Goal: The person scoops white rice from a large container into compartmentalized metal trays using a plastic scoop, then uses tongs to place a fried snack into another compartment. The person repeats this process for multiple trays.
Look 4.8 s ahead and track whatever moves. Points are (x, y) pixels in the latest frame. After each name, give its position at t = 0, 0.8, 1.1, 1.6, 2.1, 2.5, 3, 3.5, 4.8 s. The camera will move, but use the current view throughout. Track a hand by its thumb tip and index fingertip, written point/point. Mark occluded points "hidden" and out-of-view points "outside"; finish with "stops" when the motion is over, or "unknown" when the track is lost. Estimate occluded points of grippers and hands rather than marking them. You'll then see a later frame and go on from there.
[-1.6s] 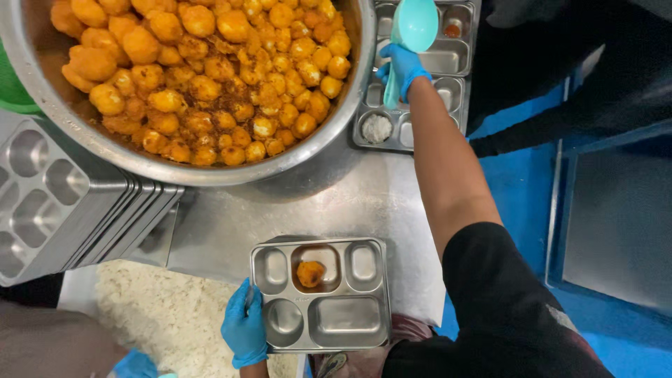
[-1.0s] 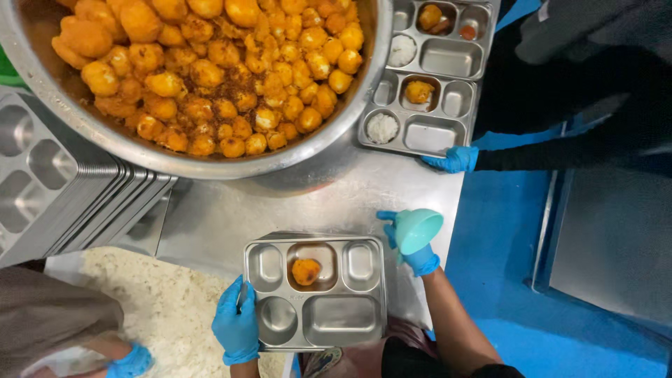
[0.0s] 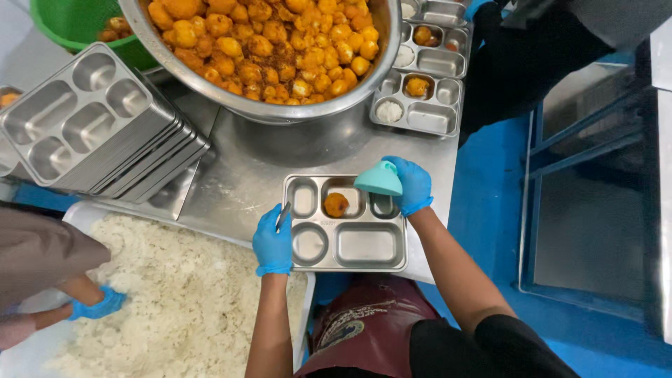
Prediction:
teal plastic scoop: (379, 180) (373, 186) (372, 191) (399, 185) (398, 93) (453, 101) (428, 215) (462, 231) (282, 311)
metal fork: (282, 217) (269, 230) (266, 232) (264, 236) (266, 241) (267, 240) (284, 240) (308, 247) outside
steel compartment tray: (344, 223) (338, 230) (337, 232) (331, 238) (331, 242) (332, 240) (349, 226) (361, 219) (339, 229)
round orange fried snack: (336, 205) (329, 210) (328, 212) (322, 219) (323, 223) (326, 221) (337, 211) (353, 207) (334, 215)
left hand: (286, 215)/(278, 206) (275, 225)/(268, 215) (274, 227)/(265, 217) (271, 230)/(262, 223) (271, 236)/(263, 226) (274, 236)/(265, 226) (286, 240)/(277, 229) (303, 249)/(295, 237) outside
right hand: (387, 173)/(384, 161) (374, 181)/(375, 164) (373, 184)/(374, 167) (387, 171)/(381, 159) (373, 107)/(370, 109) (426, 109)/(423, 111) (410, 213)/(410, 191) (426, 246)/(439, 232) (289, 304)/(275, 292)

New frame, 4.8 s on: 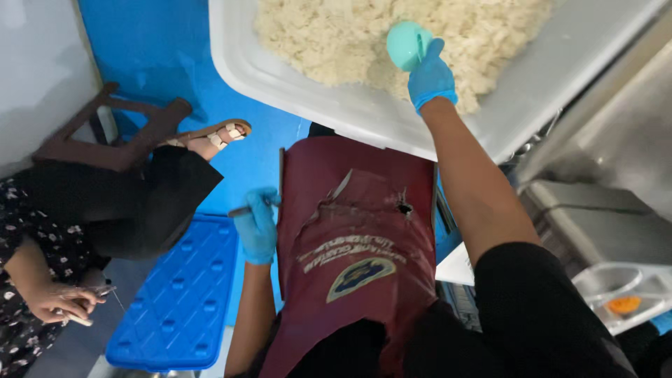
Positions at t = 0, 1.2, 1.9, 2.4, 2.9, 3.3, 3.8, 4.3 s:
teal plastic scoop: (407, 45) (426, 51) (374, 82) (535, 230) (511, 324) (458, 334) (499, 277) (476, 293)
metal fork: (250, 208) (271, 113) (210, 159) (381, 163) (579, 168) outside outside hidden
steel compartment tray: (620, 289) (620, 289) (620, 289) (620, 289) (604, 330) (563, 321) (604, 313) (670, 361)
round orange fried snack: (624, 305) (624, 305) (624, 305) (624, 305) (617, 298) (549, 261) (577, 261) hidden
left hand: (254, 197)/(272, 196) (301, 107)/(309, 116) (231, 148)/(248, 156) (537, 149)/(549, 136) (568, 190)/(560, 175) outside outside outside
right hand: (419, 63)/(441, 34) (430, 67)/(440, 59) (401, 88)/(396, 81) (516, 253)/(518, 233) (509, 310)/(523, 324) (465, 312)/(471, 309) (498, 267)/(503, 268) (470, 280)/(472, 278)

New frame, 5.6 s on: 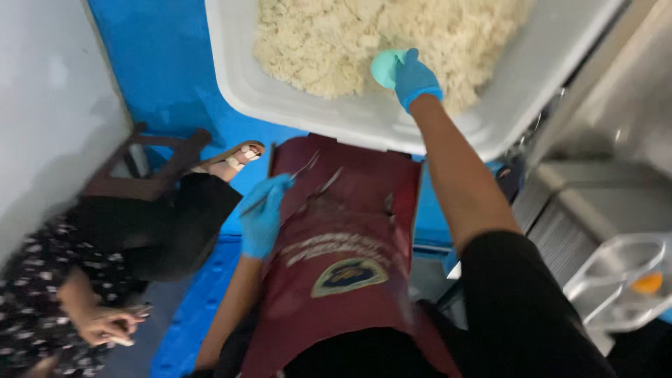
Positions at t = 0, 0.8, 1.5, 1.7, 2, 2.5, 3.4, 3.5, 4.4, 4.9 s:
teal plastic scoop: (387, 68) (434, 124) (601, 295) (540, 309) (511, 288) (528, 336) (521, 302) (509, 310) (507, 248) (383, 66)
metal fork: (281, 185) (254, 129) (502, 206) (567, 226) (610, 126) outside outside outside (412, 187) (280, 223)
steel compartment tray: (628, 286) (628, 286) (628, 286) (618, 281) (610, 275) (659, 347) outside stops
round orange fried snack: (647, 283) (647, 283) (647, 283) (644, 274) (654, 280) outside outside stops
round orange fried snack: hidden hidden hidden hidden hidden hidden outside outside (665, 275) (665, 275)
left hand: (276, 190)/(283, 183) (273, 120)/(287, 134) (586, 216)/(622, 199) (558, 226)/(585, 218) (579, 156)/(584, 136) outside outside outside (398, 195)/(410, 190) (282, 225)/(281, 218)
right hand: (391, 51)/(410, 37) (449, 109)/(432, 106) (608, 325)/(609, 308) (536, 330)/(541, 309) (499, 287)/(508, 283) (532, 327)/(542, 320) (520, 294)/(523, 290) (517, 299)/(517, 290) (504, 250)/(541, 229) (383, 53)/(401, 38)

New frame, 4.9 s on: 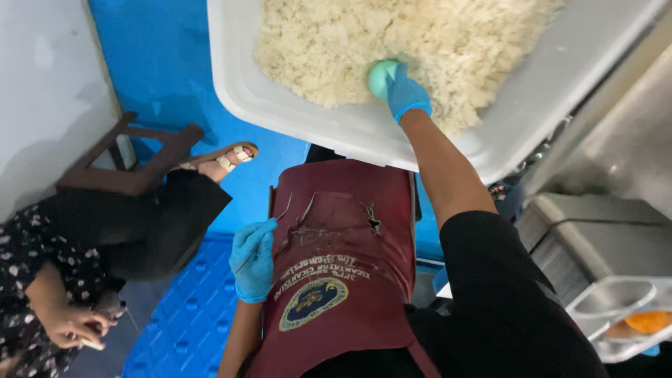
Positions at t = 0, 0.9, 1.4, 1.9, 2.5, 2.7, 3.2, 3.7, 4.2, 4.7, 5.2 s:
teal plastic scoop: (384, 79) (436, 120) (571, 285) (550, 335) (485, 293) (487, 287) (520, 323) (513, 291) (456, 270) (462, 276) (485, 297)
metal fork: (268, 231) (339, 2) (457, 142) (541, 242) (585, 129) (617, 145) outside outside outside outside outside
steel compartment tray: (625, 315) (625, 315) (625, 315) (625, 315) (570, 270) (580, 285) (598, 320) (643, 301) stops
round orange fried snack: (648, 321) (648, 321) (648, 321) (648, 321) (613, 270) (624, 283) (622, 324) (666, 299) stops
left hand: (269, 233)/(269, 226) (347, 1)/(351, 26) (537, 201)/(560, 191) (532, 243)/(575, 231) (546, 154)/(554, 137) (572, 176)/(573, 157) outside outside outside outside outside
right hand: (385, 66)/(404, 52) (449, 122)/(426, 144) (574, 304)/(559, 290) (548, 361)/(543, 341) (475, 294)/(481, 285) (479, 291)/(488, 281) (503, 306)/(515, 308) (507, 282)/(515, 288) (452, 267)/(455, 266) (458, 274)/(460, 272) (475, 292)/(483, 290)

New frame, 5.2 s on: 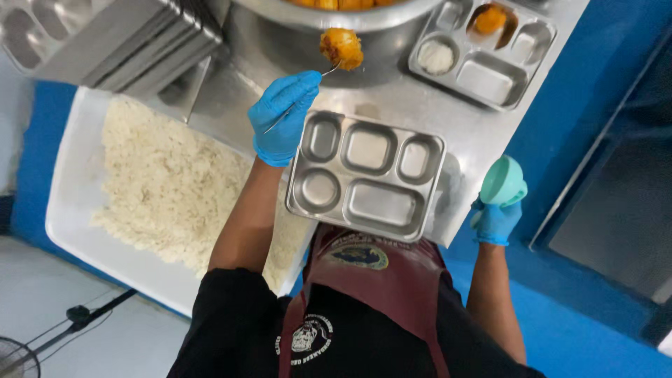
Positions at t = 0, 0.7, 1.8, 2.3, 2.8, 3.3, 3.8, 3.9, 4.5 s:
teal plastic scoop: (503, 182) (516, 224) (307, 246) (293, 237) (371, 190) (494, 154) (437, 203) (425, 212) (439, 204)
metal fork: (301, 98) (339, 197) outside (267, 352) (305, 284) (355, 193) (286, 171) (285, 173) (281, 162)
round orange fried snack: (341, 48) (367, 151) (367, 151) (367, 151) (367, 151) (367, 151) (371, 144) (368, 146) (383, 138)
left hand: (311, 95)/(308, 82) (345, 204)/(346, 192) (342, 373)/(347, 362) (262, 346)/(272, 337) (277, 221)/(273, 212) (349, 201)/(352, 178) (298, 185)/(292, 182) (296, 188)/(290, 187) (298, 169)/(299, 163)
right hand: (491, 193)/(494, 182) (503, 234)/(510, 221) (296, 249)/(298, 237) (283, 233)/(292, 240) (377, 177)/(375, 173) (514, 173)/(499, 156) (434, 214)/(446, 205) (418, 218)/(429, 204) (433, 214)/(439, 193)

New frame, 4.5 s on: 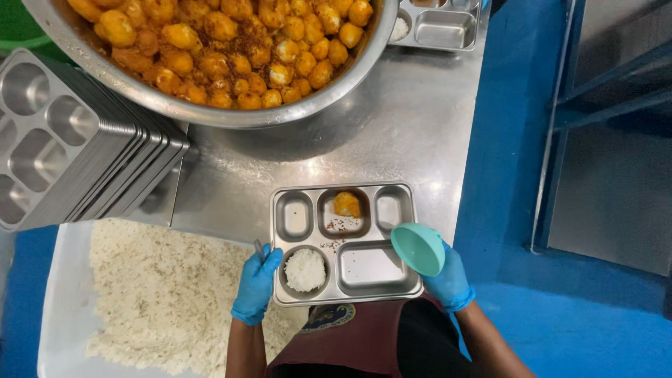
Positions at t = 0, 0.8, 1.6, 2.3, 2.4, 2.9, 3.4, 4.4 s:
teal plastic scoop: (418, 249) (479, 140) (501, 207) (478, 204) (474, 215) (447, 278) (280, 321) (285, 302)
metal fork: (259, 250) (210, 182) (233, 55) (300, 230) (302, 237) (269, 316) outside outside
steel compartment tray: (345, 243) (427, 120) (426, 101) stops
round orange fried snack: (346, 205) (425, 98) (419, 72) (419, 72) (419, 72) (419, 72) hidden hidden
round orange fried snack: hidden hidden (282, 44) (334, 213) (332, 217) (339, 207) stops
left hand: (277, 253)/(277, 246) (223, 166)/(220, 165) (250, 45)/(250, 49) (307, 225)/(310, 223) (310, 231)/(311, 229) (270, 311)/(272, 308) outside outside
right hand: (415, 260)/(415, 238) (466, 142)/(475, 128) (494, 212)/(500, 204) (465, 211)/(462, 204) (461, 219)/(457, 212) (438, 290)/(437, 275) (275, 321)/(270, 308) (284, 299)/(294, 296)

